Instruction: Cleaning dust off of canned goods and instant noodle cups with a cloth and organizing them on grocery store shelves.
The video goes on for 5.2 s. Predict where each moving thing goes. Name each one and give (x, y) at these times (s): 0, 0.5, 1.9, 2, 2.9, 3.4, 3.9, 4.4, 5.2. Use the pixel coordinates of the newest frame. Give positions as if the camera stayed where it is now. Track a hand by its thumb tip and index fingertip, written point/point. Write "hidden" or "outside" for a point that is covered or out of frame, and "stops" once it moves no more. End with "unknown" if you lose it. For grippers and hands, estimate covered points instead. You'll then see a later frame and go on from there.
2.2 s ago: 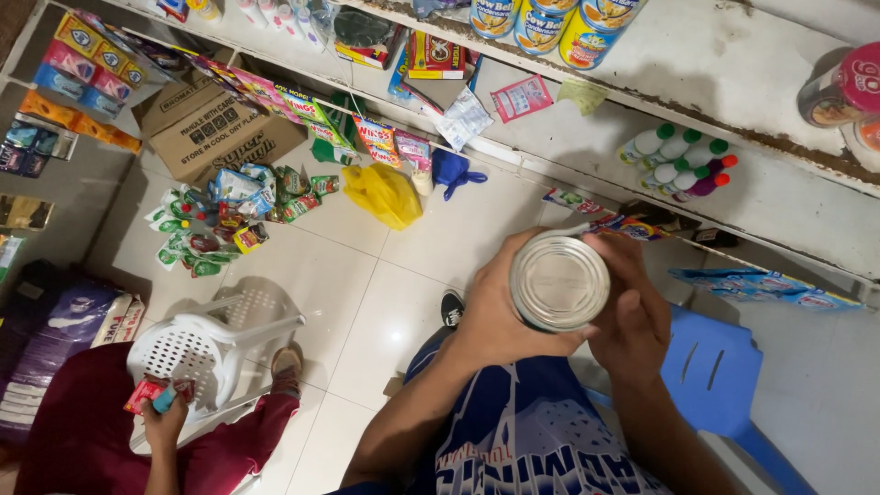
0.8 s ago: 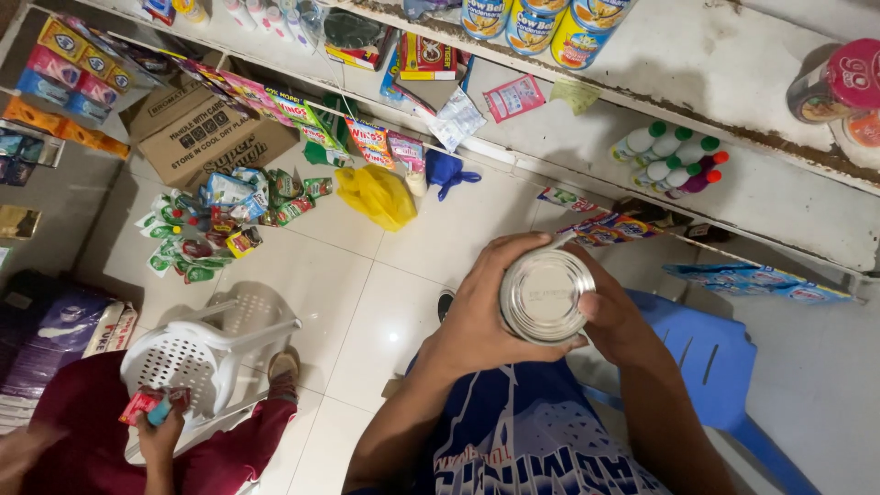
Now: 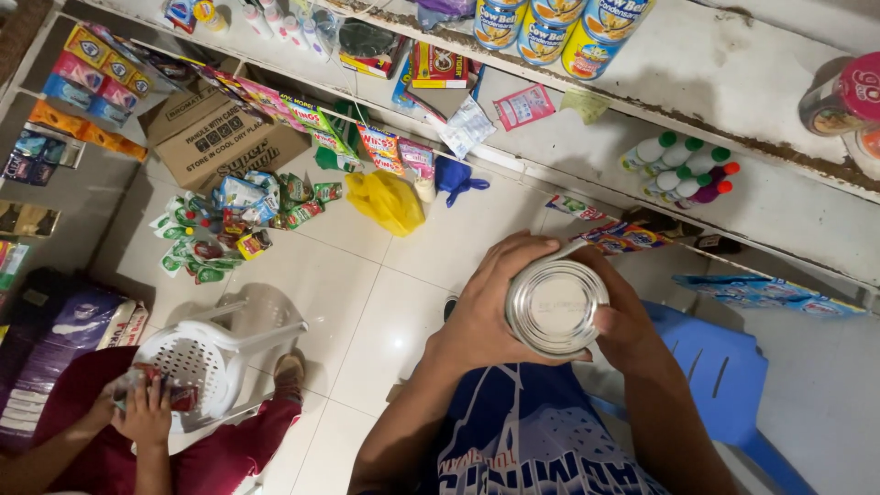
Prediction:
red and yellow Alaska milk can: (557, 307) (556, 305) (560, 307) (564, 303) (551, 298) (550, 300) (553, 289) (541, 284) (554, 286)
blue and grey striped cloth: (561, 252) (562, 250) (529, 265) (529, 263) (500, 291) (498, 298) (508, 311) (502, 310) (523, 322)
left hand: (581, 354)/(550, 243) (588, 348)/(550, 240) (575, 332)/(542, 242) (577, 337)/(544, 240) (587, 351)/(541, 241) (585, 362)/(540, 241) (579, 349)/(534, 236) (571, 334)/(525, 228) (579, 358)/(534, 212)
right hand: (594, 314)/(554, 248) (592, 313)/(552, 251) (620, 330)/(569, 222) (627, 324)/(575, 225) (617, 327)/(557, 234) (582, 346)/(558, 240) (572, 346)/(558, 244) (564, 344)/(558, 245) (530, 349)/(575, 246)

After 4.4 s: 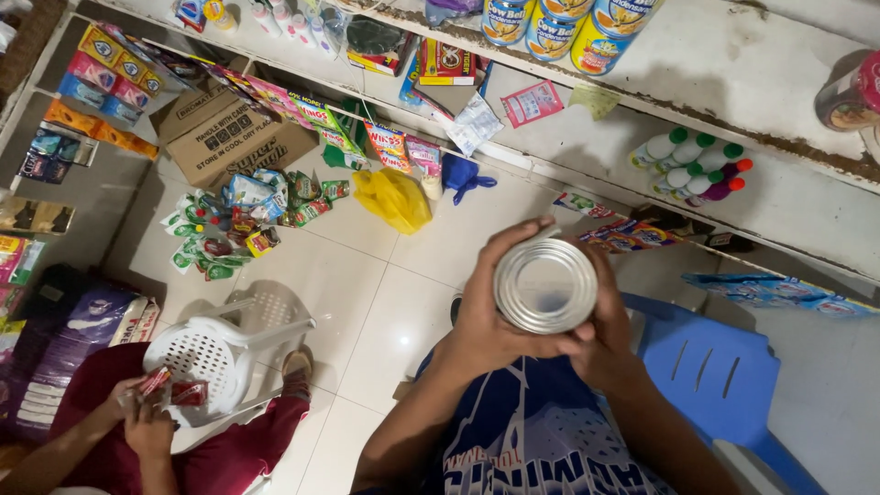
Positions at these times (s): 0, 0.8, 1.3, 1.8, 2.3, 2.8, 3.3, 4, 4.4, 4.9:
red and yellow Alaska milk can: (546, 286) (559, 288) (571, 276) (549, 288) (545, 290) (540, 283) (538, 290) (537, 296) (524, 283) (519, 304)
blue and grey striped cloth: (506, 313) (528, 325) (538, 304) (527, 317) (528, 324) (517, 294) (513, 290) (476, 287) (482, 253) (481, 263)
left hand: (577, 338)/(530, 230) (585, 363)/(539, 213) (590, 334)/(557, 232) (556, 338)/(530, 236) (553, 334)/(525, 232) (539, 304)/(526, 246) (525, 299)/(511, 233) (523, 358)/(503, 244) (570, 343)/(509, 241) (563, 353)/(504, 251)
right hand: (569, 347)/(563, 246) (534, 351)/(580, 246) (555, 350)/(582, 243) (585, 324)/(568, 239) (530, 356)/(559, 237) (560, 404)/(541, 231) (504, 377)/(528, 244) (526, 346)/(549, 240) (531, 331)/(547, 243) (552, 290)/(533, 250)

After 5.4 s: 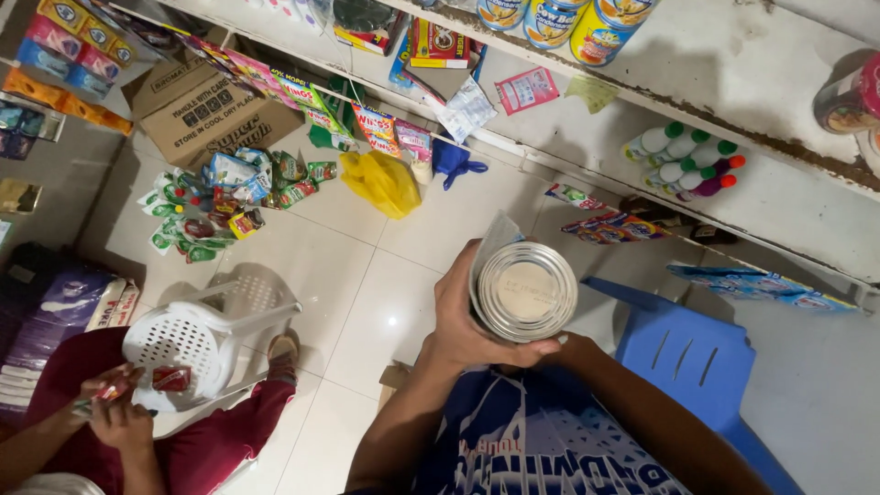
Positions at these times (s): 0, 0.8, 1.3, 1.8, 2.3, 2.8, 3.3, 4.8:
red and yellow Alaska milk can: (527, 290) (529, 292) (528, 297) (522, 297) (511, 288) (516, 291) (529, 284) (554, 266)
blue and grey striped cloth: (488, 247) (491, 248) (493, 253) (487, 251) (476, 244) (486, 305) (484, 294) (518, 305)
left hand: (558, 341)/(518, 248) (561, 343)/(517, 251) (561, 349)/(524, 258) (554, 343)/(515, 256) (544, 346)/(500, 248) (534, 354)/(513, 241) (501, 342)/(511, 236) (521, 320)/(525, 215)
right hand: (554, 279)/(537, 253) (555, 312)/(538, 287) (516, 328)/(496, 300) (530, 321)/(512, 291) (509, 348)/(521, 250) (500, 327)/(523, 261) (513, 322)/(536, 265) (540, 300)/(566, 262)

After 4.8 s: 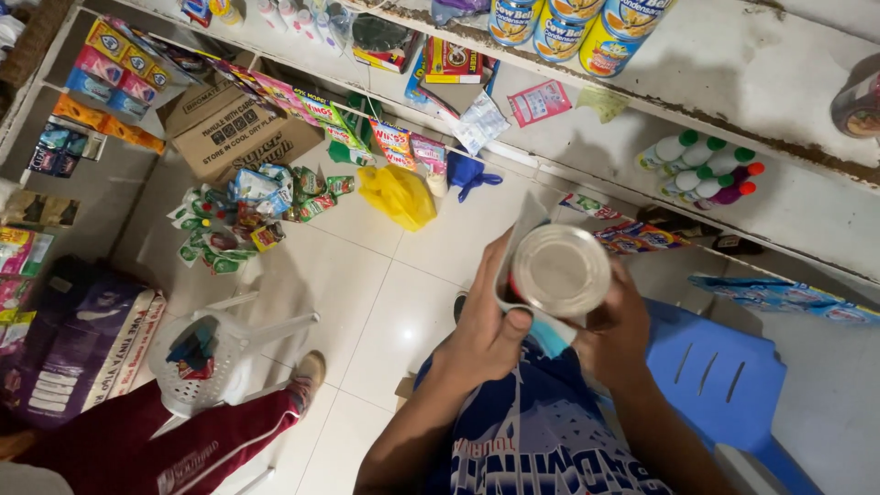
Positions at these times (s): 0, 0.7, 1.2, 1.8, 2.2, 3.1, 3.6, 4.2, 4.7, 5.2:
red and yellow Alaska milk can: (558, 272) (549, 281) (550, 279) (564, 270) (546, 278) (554, 259) (552, 260) (545, 266) (538, 269) (536, 266)
blue and grey striped cloth: (523, 305) (532, 320) (533, 320) (538, 310) (535, 306) (537, 292) (537, 292) (532, 296) (526, 296) (521, 295)
left hand: (525, 316)/(529, 221) (533, 328)/(527, 223) (556, 330)/(522, 222) (571, 326)/(534, 217) (555, 323)/(525, 225) (557, 322)/(516, 210) (564, 323)/(530, 216) (557, 322)/(524, 220) (552, 317)/(516, 223) (547, 318)/(509, 227)
right hand: (545, 309)/(571, 271) (532, 327)/(552, 277) (527, 327)/(548, 293) (542, 327)/(564, 273) (523, 327)/(542, 275) (528, 316)/(561, 256) (528, 315)/(559, 253) (528, 319)/(553, 255) (522, 318)/(546, 255) (521, 316)/(547, 252)

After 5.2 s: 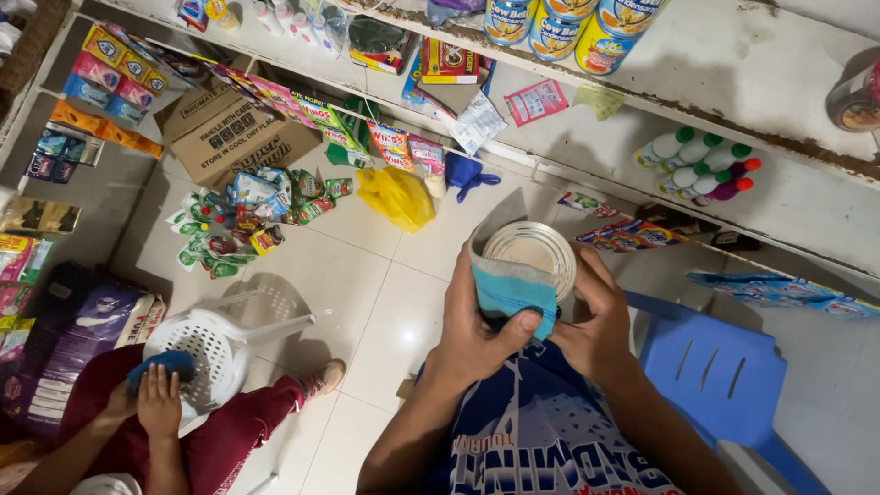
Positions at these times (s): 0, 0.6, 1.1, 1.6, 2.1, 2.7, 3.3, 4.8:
red and yellow Alaska milk can: (528, 263) (529, 259) (507, 276) (533, 272) (573, 254) (581, 256) (583, 255) (556, 235)
blue and grey striped cloth: (513, 292) (520, 289) (491, 300) (518, 296) (553, 276) (562, 273) (564, 270) (533, 253)
left hand: (539, 314)/(499, 224) (554, 320)/(503, 217) (545, 331)/(493, 235) (559, 325)/(517, 230) (591, 313)/(565, 211) (595, 310)/(578, 212) (596, 310)/(588, 215) (574, 292)/(549, 199)
right hand: (515, 314)/(538, 249) (520, 318)/(540, 250) (577, 276)/(564, 248) (551, 344)/(537, 334) (546, 369)/(525, 356) (510, 384)/(497, 355) (503, 348)/(481, 327) (534, 294)/(575, 229)

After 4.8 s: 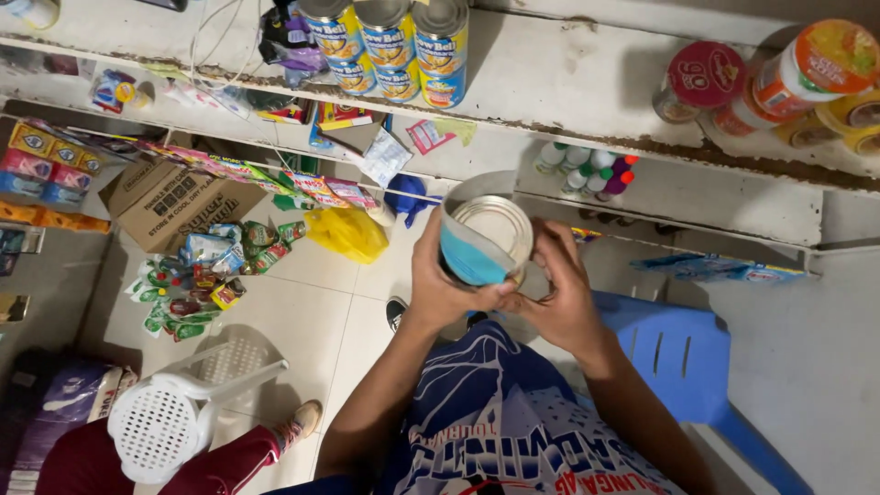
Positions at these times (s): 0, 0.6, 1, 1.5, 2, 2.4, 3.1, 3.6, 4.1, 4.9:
red and yellow Alaska milk can: (492, 235) (528, 211) (533, 231) (548, 232) (550, 221) (585, 113) (581, 43) (588, 36) (597, 33) (597, 43)
blue and grey striped cloth: (472, 256) (499, 253) (488, 246) (496, 233) (500, 229) (488, 216) (442, 213) (450, 216) (451, 217) (461, 223)
left hand: (515, 287)/(479, 202) (557, 276)/(493, 180) (514, 249)/(523, 202) (505, 245)/(527, 215) (506, 231)/(516, 203) (473, 228)/(485, 211) (409, 207)/(431, 206) (419, 204)/(427, 206) (421, 203)/(433, 211) (436, 209)/(447, 218)
right hand: (484, 295)/(512, 226) (532, 278)/(553, 208) (541, 282)/(547, 224) (527, 294)/(542, 248) (533, 274)/(551, 217) (572, 134)/(596, 104) (563, 73)/(599, 39) (561, 63)/(598, 46) (570, 61)/(608, 41) (570, 74)/(602, 64)

